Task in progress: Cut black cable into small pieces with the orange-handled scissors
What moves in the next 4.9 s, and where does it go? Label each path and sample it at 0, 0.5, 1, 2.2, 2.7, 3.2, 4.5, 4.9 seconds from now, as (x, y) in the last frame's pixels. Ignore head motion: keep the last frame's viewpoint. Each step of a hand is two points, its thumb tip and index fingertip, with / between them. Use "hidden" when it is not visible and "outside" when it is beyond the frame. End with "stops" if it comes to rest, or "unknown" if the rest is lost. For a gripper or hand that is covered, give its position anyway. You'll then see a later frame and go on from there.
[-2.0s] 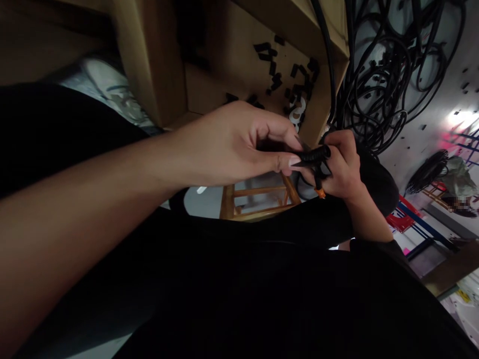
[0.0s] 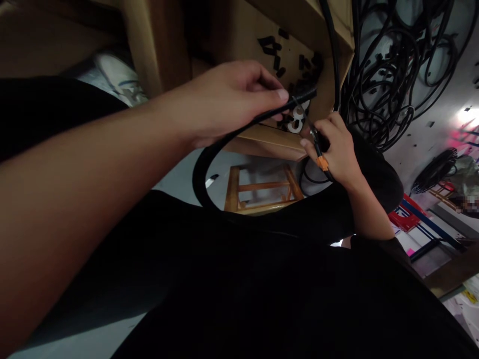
orange-handled scissors: (314, 138) (317, 156) (317, 164) (305, 140) (304, 138) (305, 139) (311, 136) (312, 137)
black corrugated cable: (239, 130) (278, 133) hidden (271, 109) (272, 114) (276, 117) (275, 116) (271, 112)
left hand: (284, 104)/(291, 102) (289, 141)/(286, 147) unknown
right hand: (291, 143)/(302, 135) (292, 151)/(303, 137) (290, 161)/(300, 141) (280, 144)/(290, 133) (279, 144)/(290, 133) (278, 145)/(291, 136) (283, 149)/(293, 138) (285, 151)/(293, 135)

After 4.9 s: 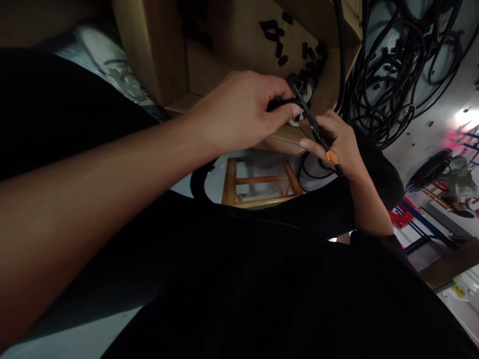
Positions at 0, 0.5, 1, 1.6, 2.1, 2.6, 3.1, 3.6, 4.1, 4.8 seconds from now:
orange-handled scissors: (317, 132) (327, 140) (318, 136) (319, 127) (321, 159) (322, 145) (315, 127) (314, 139) (313, 139) (323, 155)
black corrugated cable: (275, 104) (264, 122) (252, 140) (256, 131) (259, 152) (259, 145) (253, 137) (255, 134) (257, 138) (292, 132)
right hand: (289, 146)/(296, 129) (312, 146)/(318, 131) (299, 146)/(303, 127) (300, 129)/(306, 120) (295, 164)/(303, 139) (304, 148)/(306, 130) (294, 131)/(300, 120) (290, 150)/(297, 132) (288, 144)/(297, 130) (299, 158)/(308, 134)

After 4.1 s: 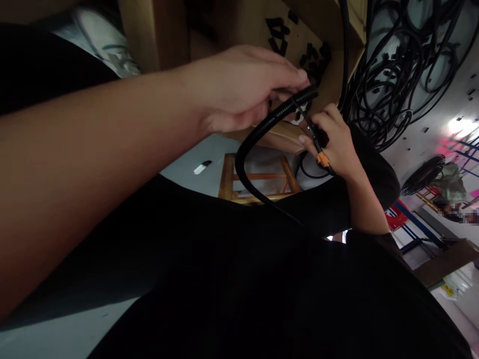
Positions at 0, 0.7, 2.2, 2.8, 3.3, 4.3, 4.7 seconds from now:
orange-handled scissors: (314, 136) (324, 151) (314, 136) (323, 122) (325, 138) (315, 129) (313, 128)
black corrugated cable: (260, 130) (296, 126) (258, 128) (257, 123) (258, 130) stops
left hand: (295, 79)/(303, 83) (310, 134)/(296, 141) (299, 74)/(294, 92) (303, 94)/(299, 106) (314, 108)/(307, 129) (304, 107)/(302, 118) unknown
right hand: (290, 138)/(299, 126) (301, 152)/(310, 129) (292, 148)/(297, 127) (300, 133)/(307, 116) (298, 147)/(308, 125) (289, 134)/(301, 120) (290, 133)/(299, 120)

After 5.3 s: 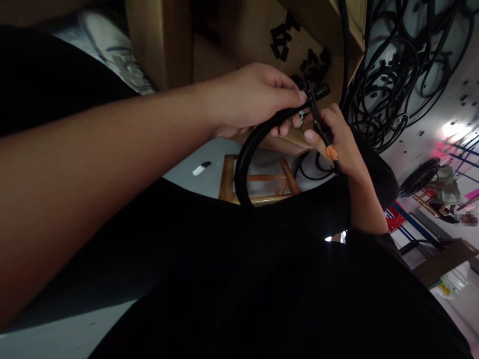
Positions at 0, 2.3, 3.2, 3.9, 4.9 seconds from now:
orange-handled scissors: (320, 125) (316, 173) (322, 126) (343, 128) (319, 145)
black corrugated cable: (258, 135) (262, 184) (281, 158) (278, 161) (274, 172)
left hand: (296, 96)/(300, 119) (302, 121)/(297, 118) (327, 86)/(308, 74) (359, 91)/(328, 98) (321, 111)/(308, 126)
right hand: (296, 130)/(298, 122) (301, 178)/(298, 159) (311, 136)/(306, 112) (327, 126)/(329, 94) (305, 146)/(312, 118)

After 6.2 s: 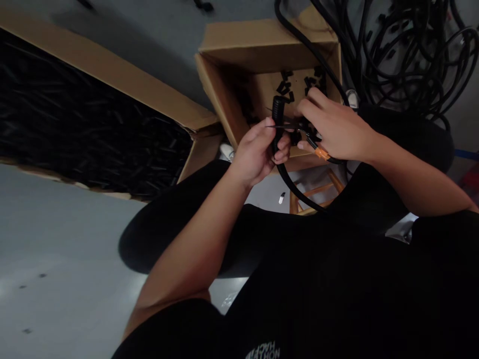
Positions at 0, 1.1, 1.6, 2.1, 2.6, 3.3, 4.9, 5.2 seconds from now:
orange-handled scissors: (305, 133) (303, 132) (302, 129) (305, 141) (307, 132) (306, 142) (309, 139) (311, 136)
black corrugated cable: (284, 175) (272, 178) (280, 178) (273, 186) (280, 172) (279, 176) (279, 184) (280, 176)
left hand: (284, 107)/(282, 130) (264, 103)/(273, 129) (282, 105)/(278, 130) (279, 120)/(271, 144) (291, 112)/(278, 123) (302, 137)/(286, 141) (289, 118)/(284, 138) (287, 123)/(277, 134)
right hand: (300, 145)/(294, 122) (294, 149)/(294, 128) (296, 145)/(297, 126) (296, 157)/(297, 134) (298, 144)/(300, 125) (298, 153)/(302, 138) (301, 155)/(305, 136) (299, 149)/(306, 134)

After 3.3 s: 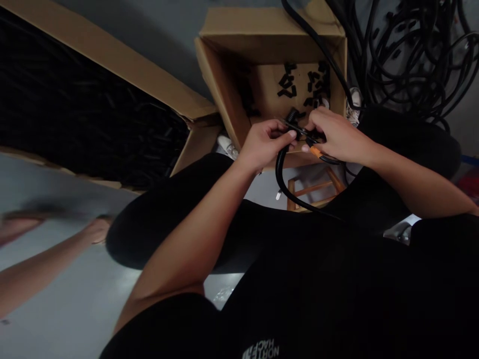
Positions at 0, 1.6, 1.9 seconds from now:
left hand: (305, 133)/(289, 136) (294, 112)/(287, 133) (291, 118)/(280, 128)

